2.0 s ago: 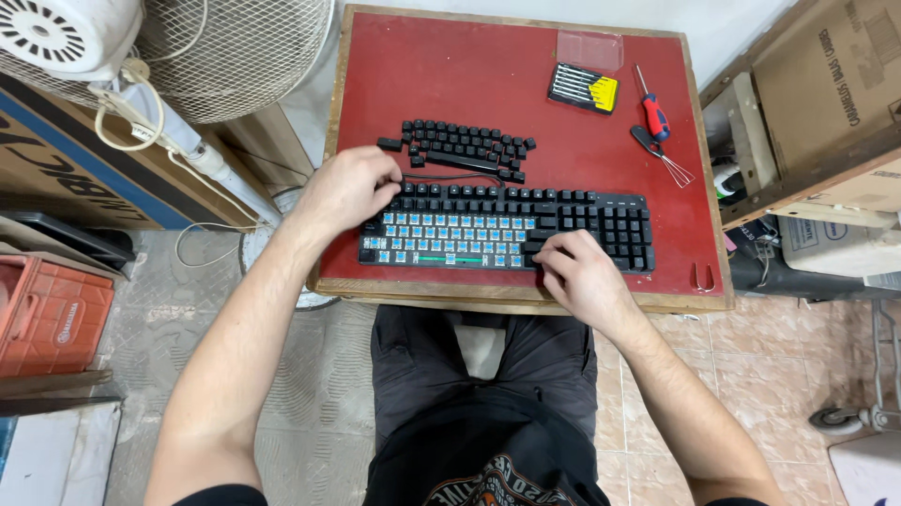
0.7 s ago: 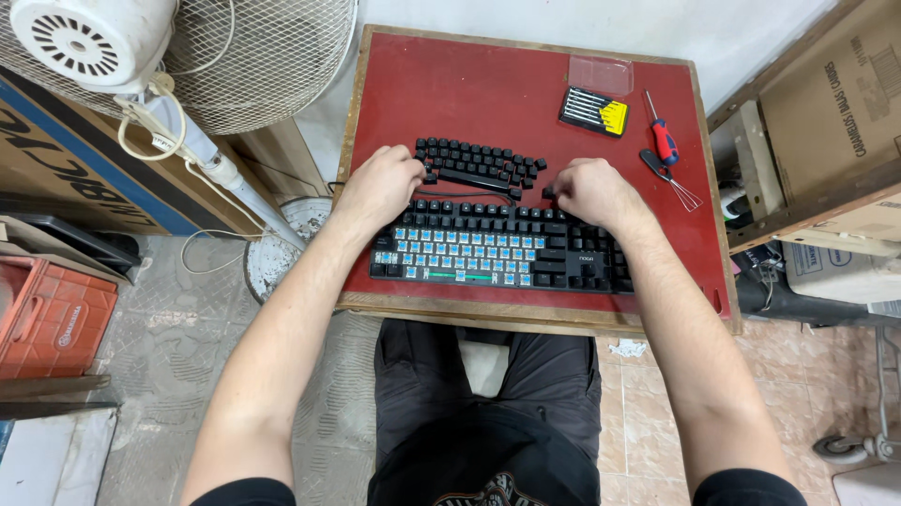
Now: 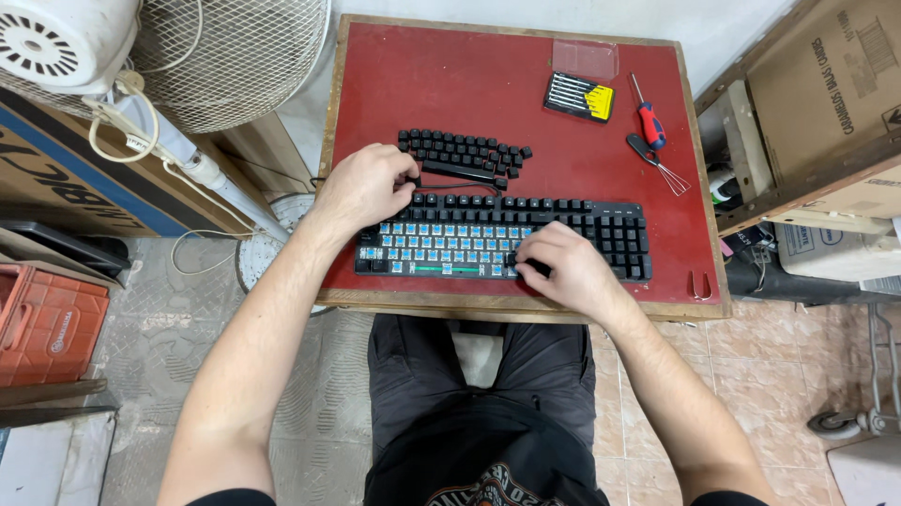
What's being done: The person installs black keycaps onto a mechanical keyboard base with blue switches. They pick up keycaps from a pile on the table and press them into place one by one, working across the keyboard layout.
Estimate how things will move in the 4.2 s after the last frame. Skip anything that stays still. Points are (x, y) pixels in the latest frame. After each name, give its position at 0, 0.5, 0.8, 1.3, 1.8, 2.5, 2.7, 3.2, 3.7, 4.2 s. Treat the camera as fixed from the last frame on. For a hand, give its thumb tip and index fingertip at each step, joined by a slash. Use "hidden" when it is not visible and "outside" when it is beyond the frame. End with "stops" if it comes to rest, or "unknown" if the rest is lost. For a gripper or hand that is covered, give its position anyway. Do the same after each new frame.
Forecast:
black spacebar keycap: (458, 171) (458, 171) (458, 171) (458, 171) (458, 171) (461, 181) (460, 182) (445, 218) (432, 235) (456, 271)
small black keycap: (412, 180) (392, 272) stops
small black keycap: (501, 183) (501, 183) (501, 183) (501, 183) (501, 183) (501, 186) (511, 188) (501, 265) (493, 270) hidden
left hand: (409, 190)/(411, 181) (388, 273)/(392, 266) (394, 274)/(395, 272) (395, 271)/(396, 266) (429, 188)/(431, 188) (444, 184)/(442, 174) (436, 180)/(438, 178) (422, 226)/(430, 214) (410, 244)/(418, 234) (441, 273)/(444, 265)
right hand: (522, 265)/(517, 262) (515, 277)/(514, 275) (515, 278)/(515, 276) (515, 279)/(517, 278) (518, 277)/(518, 278) (514, 186)/(508, 186) (518, 197)/(520, 190) (513, 270)/(510, 267) (505, 276)/(507, 277) (477, 276)/(473, 270)

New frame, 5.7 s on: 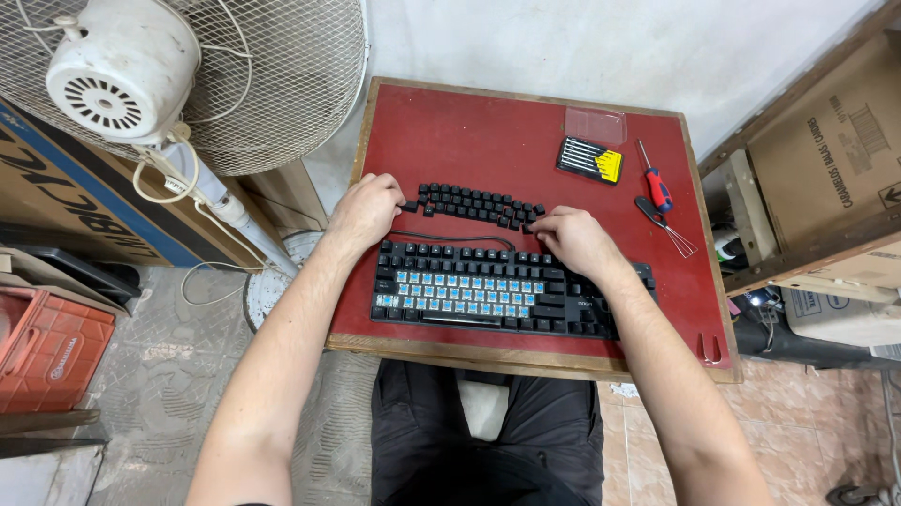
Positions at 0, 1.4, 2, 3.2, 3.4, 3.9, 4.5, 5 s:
wide black keycap: (407, 205) (382, 300) stops
small black keycap: (528, 228) (523, 312) stops
small black keycap: (428, 212) (428, 212) (428, 212) (419, 232) (412, 281) (407, 307) stops
small black keycap: (515, 225) (515, 225) (515, 225) (517, 259) (509, 308) stops
left hand: (400, 210)/(400, 206) (374, 308)/(377, 304) (374, 310)/(384, 298) (414, 238)/(414, 231) (405, 283)/(408, 278) (399, 309)/(404, 306) (398, 275)/(409, 268) (429, 222)/(427, 220)
right hand: (541, 233)/(532, 229) (527, 315)/(527, 317) (533, 306)/(527, 305) (523, 263)/(521, 256) (516, 312)/(515, 310) (515, 317)/(512, 317) (528, 310)/(515, 310) (514, 238)/(509, 232)

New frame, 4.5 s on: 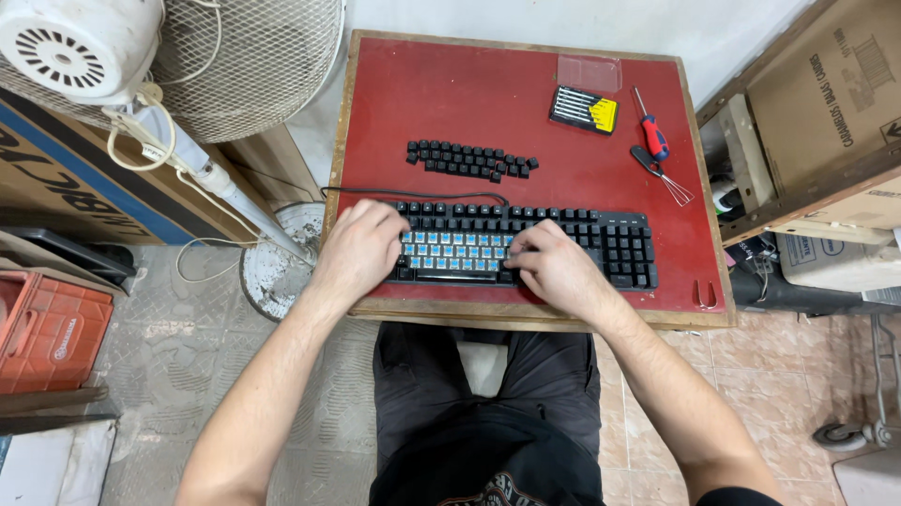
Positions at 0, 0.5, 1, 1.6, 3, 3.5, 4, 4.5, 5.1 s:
small black keycap: (429, 166) (428, 177) (425, 208) (415, 265) hidden hidden hidden (414, 268) (414, 268)
small black keycap: (496, 177) (496, 184) (496, 240) (491, 265) hidden hidden hidden (494, 271) (494, 271)
small black keycap: (441, 166) (441, 166) (441, 166) (441, 166) (431, 231) (425, 265) stops
small black keycap: (486, 173) (486, 173) (486, 173) (486, 173) (484, 248) (477, 265) stops
small black keycap: (452, 167) (452, 167) (452, 167) (452, 167) (452, 167) (452, 167) (452, 167) (452, 174) (443, 206)
small black keycap: (474, 170) (474, 170) (474, 170) (474, 170) (474, 170) (474, 170) (474, 170) (474, 170) (472, 192)
left hand: (392, 237)/(404, 228) (422, 182)/(419, 181) (423, 214)/(425, 208) (409, 271)/(412, 269) (430, 236)/(432, 228) (421, 269)/(423, 269) (416, 259)/(424, 257) (439, 181)/(447, 178) (440, 216)/(438, 212)
right hand: (526, 265)/(513, 266) (509, 194)/(504, 189) (502, 236)/(499, 231) (505, 272)/(497, 271) (488, 250)/(485, 244) (484, 270)/(480, 270) (496, 271)/(487, 273) (507, 203)/(495, 195) (479, 193)/(481, 187)

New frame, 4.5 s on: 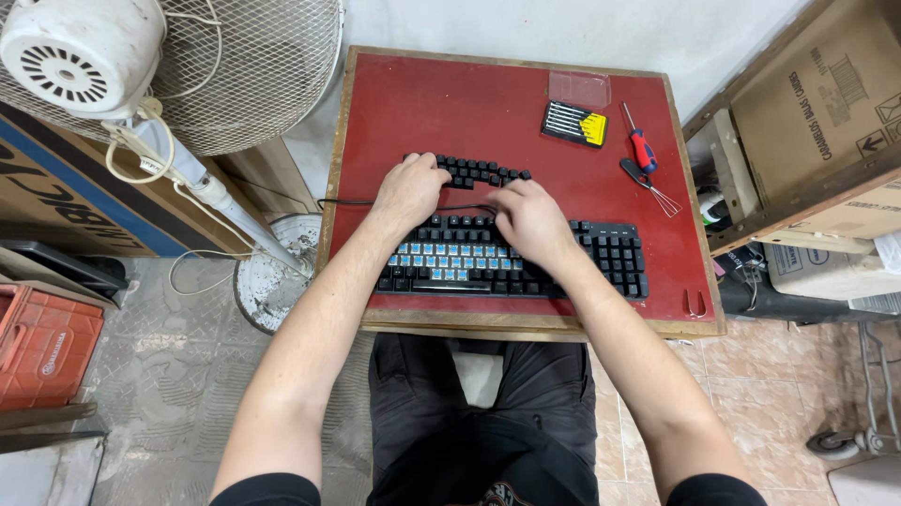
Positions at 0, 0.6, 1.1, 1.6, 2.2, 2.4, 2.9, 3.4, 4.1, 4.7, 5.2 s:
small black keycap: (448, 181) (438, 213) (438, 271) (436, 272) hidden hidden hidden hidden hidden (441, 275) (441, 275)
small black keycap: (469, 184) (468, 199) (461, 272) (462, 272) hidden hidden hidden hidden hidden (467, 276) (467, 276)
small black keycap: (459, 183) (459, 183) (459, 183) (459, 183) (456, 182) (455, 188) (449, 265) (455, 273) stops
left hand: (435, 189)/(442, 185) (436, 222)/(434, 218) (435, 274)/(436, 273) (425, 277)/(429, 274) (428, 283)/(433, 275) (431, 285)/(435, 272) (436, 288)/(435, 267) (444, 294)/(448, 270) (465, 288)/(450, 270) (404, 178)/(406, 173) (402, 187)/(400, 182)
right hand: (501, 210)/(489, 202) (474, 200)/(476, 194) (469, 274)/(467, 275) (473, 278)/(471, 280) (473, 191)/(464, 182) (462, 195)/(459, 189) (461, 267)/(459, 266) (481, 276)/(466, 264) (498, 265)/(490, 253) (538, 193)/(527, 182) (530, 201)/(532, 193)

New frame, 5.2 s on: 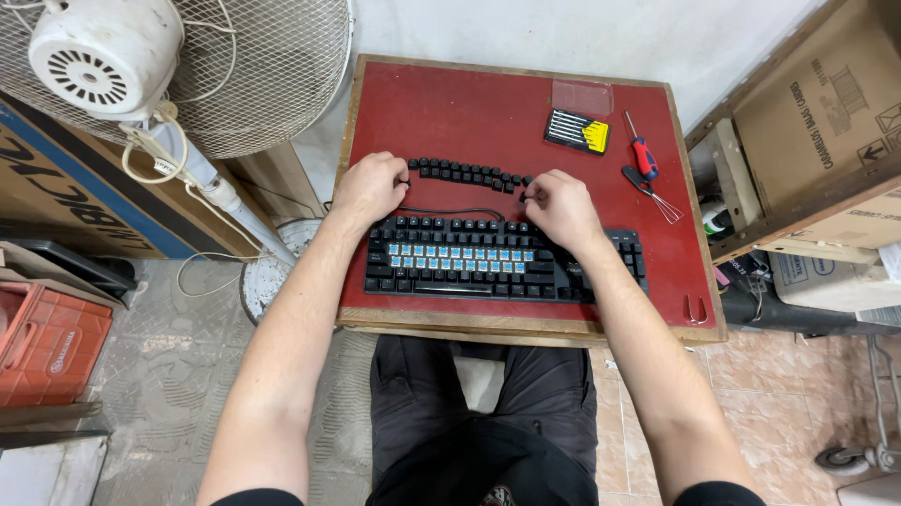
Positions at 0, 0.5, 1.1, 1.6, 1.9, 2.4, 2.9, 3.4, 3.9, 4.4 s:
small black keycap: (404, 183) (391, 255) (394, 261) (395, 264) (395, 264) (395, 264) (395, 264) hidden hidden hidden
small black keycap: (524, 198) (521, 264) (517, 266) (522, 268) (522, 268) (522, 268) hidden hidden hidden hidden
small black keycap: (424, 173) (424, 173) (424, 173) (424, 173) (424, 173) (424, 176) (422, 180) (408, 261) stops
small black keycap: (508, 188) (508, 188) (508, 188) (508, 188) (508, 188) (513, 198) (513, 266) stops
left hand: (404, 189)/(402, 184) (385, 256)/(388, 253) (382, 267)/(387, 265) (389, 212)/(395, 209) (405, 174)/(409, 164) (423, 190)/(419, 183) (421, 188)/(421, 180) (404, 265)/(411, 260) stops
right hand: (529, 204)/(531, 196) (527, 267)/(523, 266) (532, 269)/(523, 271) (544, 214)/(536, 209) (530, 197)/(522, 188) (515, 205)/(519, 201) (515, 269)/(512, 268) stops

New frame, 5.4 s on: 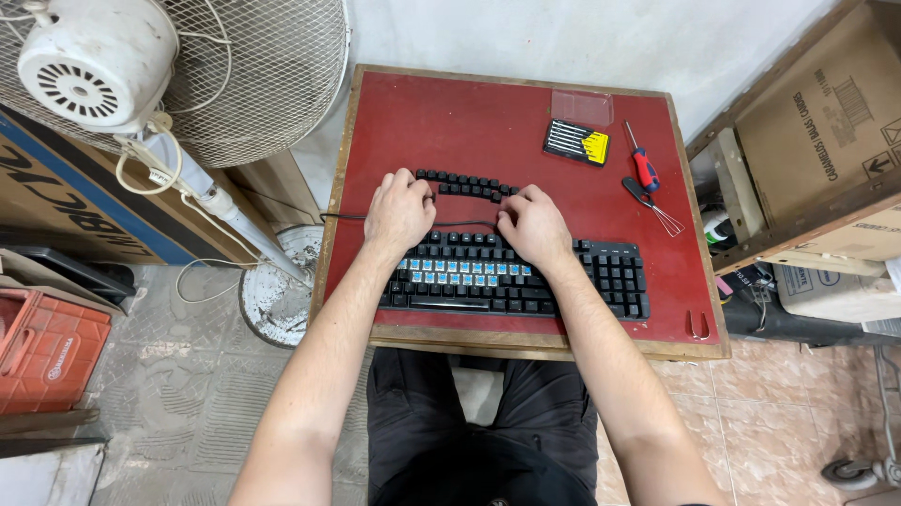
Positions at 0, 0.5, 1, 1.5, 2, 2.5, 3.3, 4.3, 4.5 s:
small black keycap: (432, 190) (429, 200) (414, 273) (418, 275) (418, 276) (418, 276) hidden hidden hidden
small black keycap: (497, 198) (504, 212) (490, 224) (493, 281) (493, 282) (494, 281) hidden hidden hidden
small black keycap: (443, 188) (443, 188) (443, 188) (443, 188) (443, 188) (443, 187) (421, 264) (432, 277) (427, 278)
small black keycap: (487, 193) (487, 193) (487, 193) (487, 193) (487, 193) (487, 193) (486, 273) (478, 279) (479, 279)
left hand: (426, 204)/(426, 196) (429, 207)/(430, 200) (411, 279)/(416, 276) (407, 284)/(413, 282) (420, 245)/(424, 243) (441, 205)/(438, 205) (427, 264)/(428, 259) (434, 268)/(432, 264) (443, 224)/(441, 220)
right hand: (504, 217)/(503, 208) (506, 216)/(506, 211) (497, 228)/(495, 221) (499, 285)/(496, 285) (514, 288)/(498, 286) (511, 218)/(500, 202) (489, 275)/(486, 272) (485, 285)/(481, 283) (486, 283)/(481, 278)

